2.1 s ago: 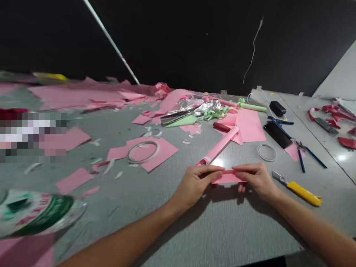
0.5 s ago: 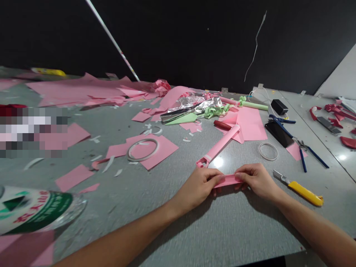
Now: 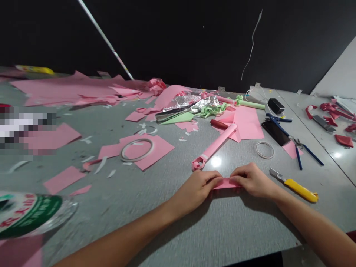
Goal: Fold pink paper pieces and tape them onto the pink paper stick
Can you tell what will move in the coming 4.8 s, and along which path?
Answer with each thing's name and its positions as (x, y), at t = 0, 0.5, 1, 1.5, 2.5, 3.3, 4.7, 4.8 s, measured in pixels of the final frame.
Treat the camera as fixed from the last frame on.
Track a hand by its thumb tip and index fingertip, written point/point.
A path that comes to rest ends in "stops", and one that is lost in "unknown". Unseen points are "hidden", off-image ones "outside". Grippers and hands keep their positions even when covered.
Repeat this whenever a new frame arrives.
folded pink paper strip: (226, 183) (227, 178) (226, 180) (226, 174) (226, 172) (226, 174) (228, 183) (228, 185)
left hand: (224, 177)/(222, 191) (221, 172)/(221, 179) (223, 172)/(224, 179) (221, 171)/(223, 174) (222, 173)/(223, 180) (223, 177)/(225, 183) (226, 178)/(224, 193) (226, 181)/(224, 194)
right hand: (230, 179)/(228, 188) (231, 175)/(230, 184) (228, 175)/(226, 182) (229, 173)/(228, 180) (232, 170)/(231, 180) (228, 175)/(230, 181) (224, 181)/(227, 192) (223, 184)/(228, 194)

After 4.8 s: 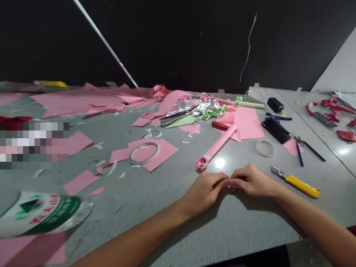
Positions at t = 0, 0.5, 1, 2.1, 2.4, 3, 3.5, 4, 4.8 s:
folded pink paper strip: (229, 182) (230, 175) (229, 171) (232, 182) (225, 183) stops
thin white tape roll: (265, 148) (265, 148) (265, 148) (265, 148) (241, 155) (229, 171) (230, 173) (229, 174) (229, 168)
left hand: (229, 180)/(227, 192) (225, 171)/(224, 184) (228, 172)/(226, 183) (228, 181)/(230, 174) (225, 176)/(230, 165) (224, 173)/(223, 173) (224, 177)/(226, 170) (220, 171)/(223, 174) (219, 170)/(225, 169)
right hand: (226, 183)/(231, 193) (235, 174)/(239, 183) (232, 174)/(240, 184) (263, 152)/(263, 154) (246, 164)/(242, 164) (239, 181)/(234, 187) (238, 182)/(233, 186) (240, 180)/(233, 183) (237, 177)/(229, 181)

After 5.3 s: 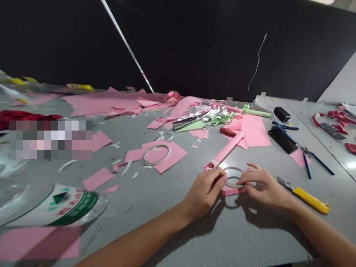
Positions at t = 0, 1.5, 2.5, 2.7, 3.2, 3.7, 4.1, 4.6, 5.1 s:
thin white tape roll: (234, 177) (236, 176) (235, 179) (235, 179) (242, 170) (240, 172) (239, 174) (239, 173) (242, 172)
left hand: (227, 177)/(225, 186) (238, 189)/(229, 186) (236, 187)/(227, 183) (235, 185)/(226, 181) (235, 187)/(236, 189) (233, 186)/(233, 189) (228, 183)/(228, 189) (234, 183)/(235, 178) (232, 182)/(236, 182)
right hand: (245, 188)/(236, 191) (247, 191)/(235, 193) (249, 188)/(239, 192) (247, 188)/(239, 191) (237, 185)/(237, 193) (235, 187)/(233, 190) (238, 184)/(237, 193) stops

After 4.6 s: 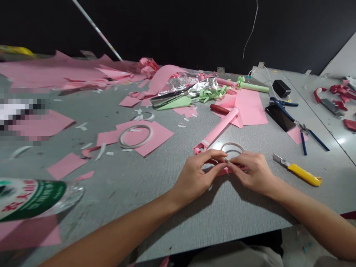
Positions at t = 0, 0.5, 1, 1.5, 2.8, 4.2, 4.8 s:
folded pink paper strip: (225, 171) (225, 171) (225, 171) (225, 171) (234, 164) (239, 164) (225, 174)
thin white tape roll: (233, 153) (235, 152) (249, 137) (251, 140) (251, 140) (252, 140) (229, 159)
left hand: (227, 164)/(228, 158) (224, 162)/(229, 163) (230, 164)/(230, 158) (226, 160)/(227, 154) (232, 187)/(239, 184) (231, 179)/(242, 176) (228, 163)/(226, 162)
right hand: (228, 164)/(228, 170) (228, 164)/(226, 168) (246, 145)/(243, 142) (232, 161)/(231, 167) (240, 165)/(243, 171) (249, 149)/(248, 152) (244, 167)/(230, 167)

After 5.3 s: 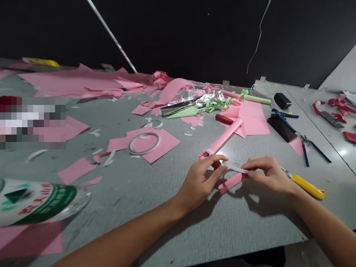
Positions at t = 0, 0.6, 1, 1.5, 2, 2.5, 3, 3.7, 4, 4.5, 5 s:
left hand: (224, 166)/(228, 163) (224, 166)/(221, 178) (234, 182)/(228, 180) (226, 175)/(236, 172) (234, 180)/(225, 182) (228, 172)/(220, 181) (230, 173)/(222, 181) (231, 172)/(223, 178) (227, 168)/(219, 175) (233, 179)/(237, 177) (231, 174)/(231, 179)
right hand: (248, 174)/(237, 178) (250, 180)/(234, 183) (244, 183)/(227, 185) (248, 179)/(232, 180) (243, 183)/(237, 189) (251, 178)/(238, 182) (248, 182)/(237, 187) (246, 180)/(236, 186) (247, 185)/(232, 182) (237, 176)/(230, 179) (236, 173)/(233, 178)

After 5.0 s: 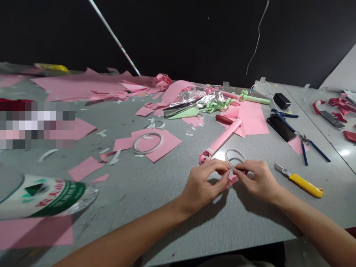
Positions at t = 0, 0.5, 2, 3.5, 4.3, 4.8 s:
folded pink paper strip: (231, 180) (231, 180) (220, 187) (217, 187) (219, 185) (223, 186)
thin white tape roll: (236, 160) (245, 153) (255, 147) stops
left hand: (229, 172)/(229, 177) (225, 160)/(211, 161) (221, 182)/(222, 186) (217, 185)/(222, 189) (223, 187)/(222, 187) (224, 190)/(220, 186)
right hand: (235, 171)/(231, 176) (240, 169)/(233, 169) (227, 188)/(231, 192) (229, 184)/(234, 188) (231, 182)/(232, 181) (233, 178)/(229, 180)

